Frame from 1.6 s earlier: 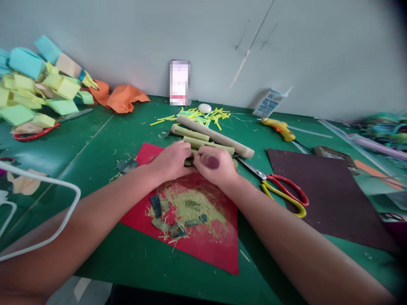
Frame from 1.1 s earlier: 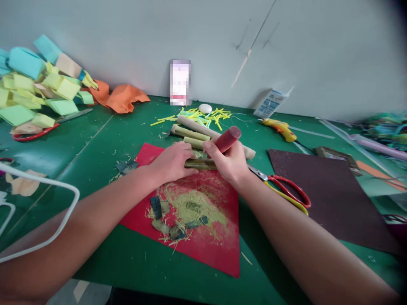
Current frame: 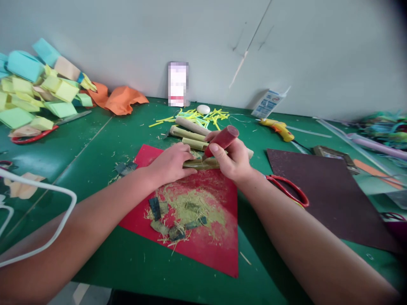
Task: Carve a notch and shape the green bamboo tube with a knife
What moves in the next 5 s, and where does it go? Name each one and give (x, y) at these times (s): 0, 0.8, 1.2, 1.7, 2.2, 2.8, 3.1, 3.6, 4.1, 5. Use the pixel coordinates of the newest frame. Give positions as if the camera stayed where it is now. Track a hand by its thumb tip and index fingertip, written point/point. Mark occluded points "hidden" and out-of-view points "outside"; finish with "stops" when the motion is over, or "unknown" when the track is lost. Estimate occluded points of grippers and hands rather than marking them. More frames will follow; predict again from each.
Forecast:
red-handled carving knife: (219, 142) (216, 140) (224, 148) (248, 153) (228, 146) (227, 148) (224, 150) (224, 153) (226, 145) (224, 145)
right hand: (212, 146)/(211, 152) (202, 150)/(209, 156) (203, 150)/(210, 159) (212, 146)/(213, 156) (205, 148)/(208, 156) (203, 150)/(208, 158) (202, 151)/(207, 160) (203, 153)/(206, 160) (204, 150)/(210, 159) (204, 152)/(210, 158)

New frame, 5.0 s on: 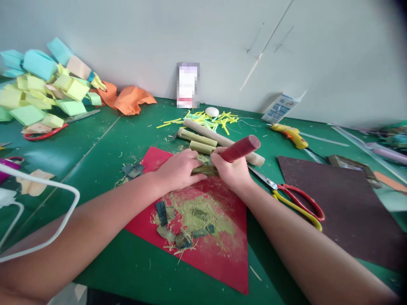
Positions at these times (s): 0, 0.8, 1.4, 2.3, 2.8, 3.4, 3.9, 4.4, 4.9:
red-handled carving knife: (235, 152) (258, 142) (236, 148) (233, 149) (235, 150) (234, 151) (235, 151) (241, 151) (237, 151)
right hand: (213, 157)/(220, 165) (229, 148)/(231, 155) (213, 155)/(219, 162) (212, 156)/(218, 163) (212, 156)/(218, 163) (212, 156)/(218, 163) (212, 155)/(217, 162) (214, 156)/(220, 165) (212, 154)/(216, 163)

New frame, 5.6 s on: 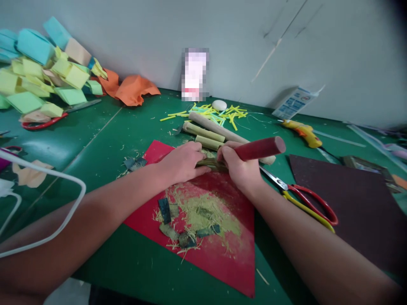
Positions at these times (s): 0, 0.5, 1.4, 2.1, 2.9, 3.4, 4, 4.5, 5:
red-handled carving knife: (252, 151) (245, 157) (249, 151) (251, 151) (278, 152) (278, 150) (260, 152) (254, 155) (249, 155)
left hand: (210, 169)/(203, 164) (208, 172)/(203, 165) (209, 169)/(203, 165) (209, 169)/(203, 165) (205, 171)/(205, 162) stops
right hand: (222, 149)/(222, 162) (217, 153)/(222, 165) (220, 151)/(223, 161) (221, 149)/(223, 161) (239, 141)/(236, 155) (239, 140)/(236, 152) (225, 146)/(228, 159) (222, 152)/(223, 160) (220, 152)/(222, 160)

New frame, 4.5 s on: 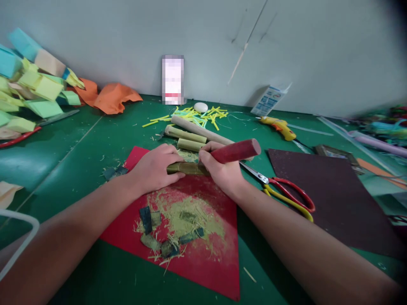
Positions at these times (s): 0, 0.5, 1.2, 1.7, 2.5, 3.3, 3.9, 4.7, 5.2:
red-handled carving knife: (230, 153) (226, 153) (225, 144) (224, 145) (222, 147) (197, 169) (166, 152) (167, 174) (173, 184)
dark green bamboo tube: (189, 169) (188, 169) (191, 169) (191, 169) (190, 170) (186, 174) (190, 174) (200, 180) (200, 182)
left hand: (184, 173)/(185, 164) (186, 175)/(186, 168) (192, 176)/(190, 171) (191, 177)/(188, 169) (191, 177)/(189, 170) (214, 186)/(213, 155) (187, 148)/(182, 143) (190, 168)/(193, 173) (195, 175)/(194, 181)
right hand: (200, 152)/(202, 161) (199, 153)/(202, 160) (199, 157)/(205, 164) (199, 152)/(202, 161) (198, 155)/(203, 163) (192, 168)/(192, 167) (199, 181)/(198, 173) (194, 184)/(195, 178) (194, 185)/(197, 179)

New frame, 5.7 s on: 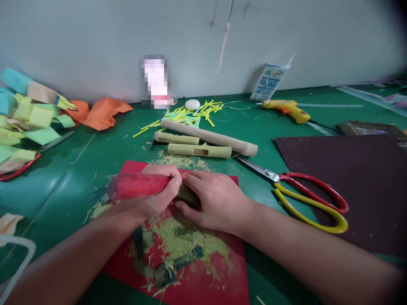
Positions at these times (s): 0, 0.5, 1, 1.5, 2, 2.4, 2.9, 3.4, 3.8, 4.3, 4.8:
red-handled carving knife: (146, 186) (155, 188) (150, 186) (149, 188) (158, 191) (151, 173) (153, 177) (142, 172) (154, 177) (149, 171) (151, 172)
left hand: (181, 177)/(174, 192) (187, 178)/(180, 191) (183, 176)/(177, 191) (181, 178)/(175, 192) (191, 179)/(178, 192) (181, 174)/(169, 190) (186, 172)/(177, 187) (178, 168)/(171, 185) (186, 172)/(176, 187) (183, 169)/(174, 184) (183, 175)/(171, 190)
right hand: (179, 203)/(187, 193) (180, 199)/(189, 190) (180, 201)/(184, 188) (180, 201)/(185, 187) (181, 199)/(184, 191) (179, 200)/(185, 194) (180, 200)/(184, 189) (182, 197)/(186, 189) (180, 198)/(182, 185) (181, 197)/(185, 186) (180, 197)/(185, 188)

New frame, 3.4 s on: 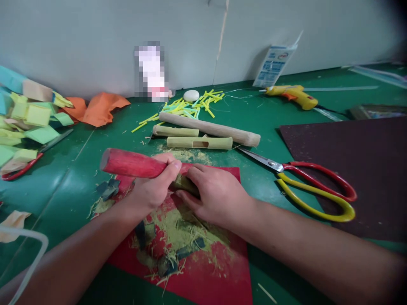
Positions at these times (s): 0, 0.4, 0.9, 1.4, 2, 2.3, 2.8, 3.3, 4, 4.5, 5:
red-handled carving knife: (140, 166) (153, 171) (148, 165) (150, 167) (153, 173) (141, 167) (137, 172) (145, 175) (149, 169) (159, 175) (139, 164)
dark green bamboo tube: (185, 184) (190, 186) (187, 184) (189, 185) (192, 186) (189, 183) (191, 182) (192, 184) (191, 184) (194, 184) (188, 181)
left hand: (177, 161)/(171, 179) (186, 165)/(176, 181) (182, 162)/(174, 178) (183, 168)/(171, 184) (187, 168)/(176, 184) (178, 163)/(170, 181) (177, 157)/(172, 178) (182, 161)/(174, 178) (184, 162)/(176, 177) (184, 163)/(175, 178) (175, 157)/(169, 176)

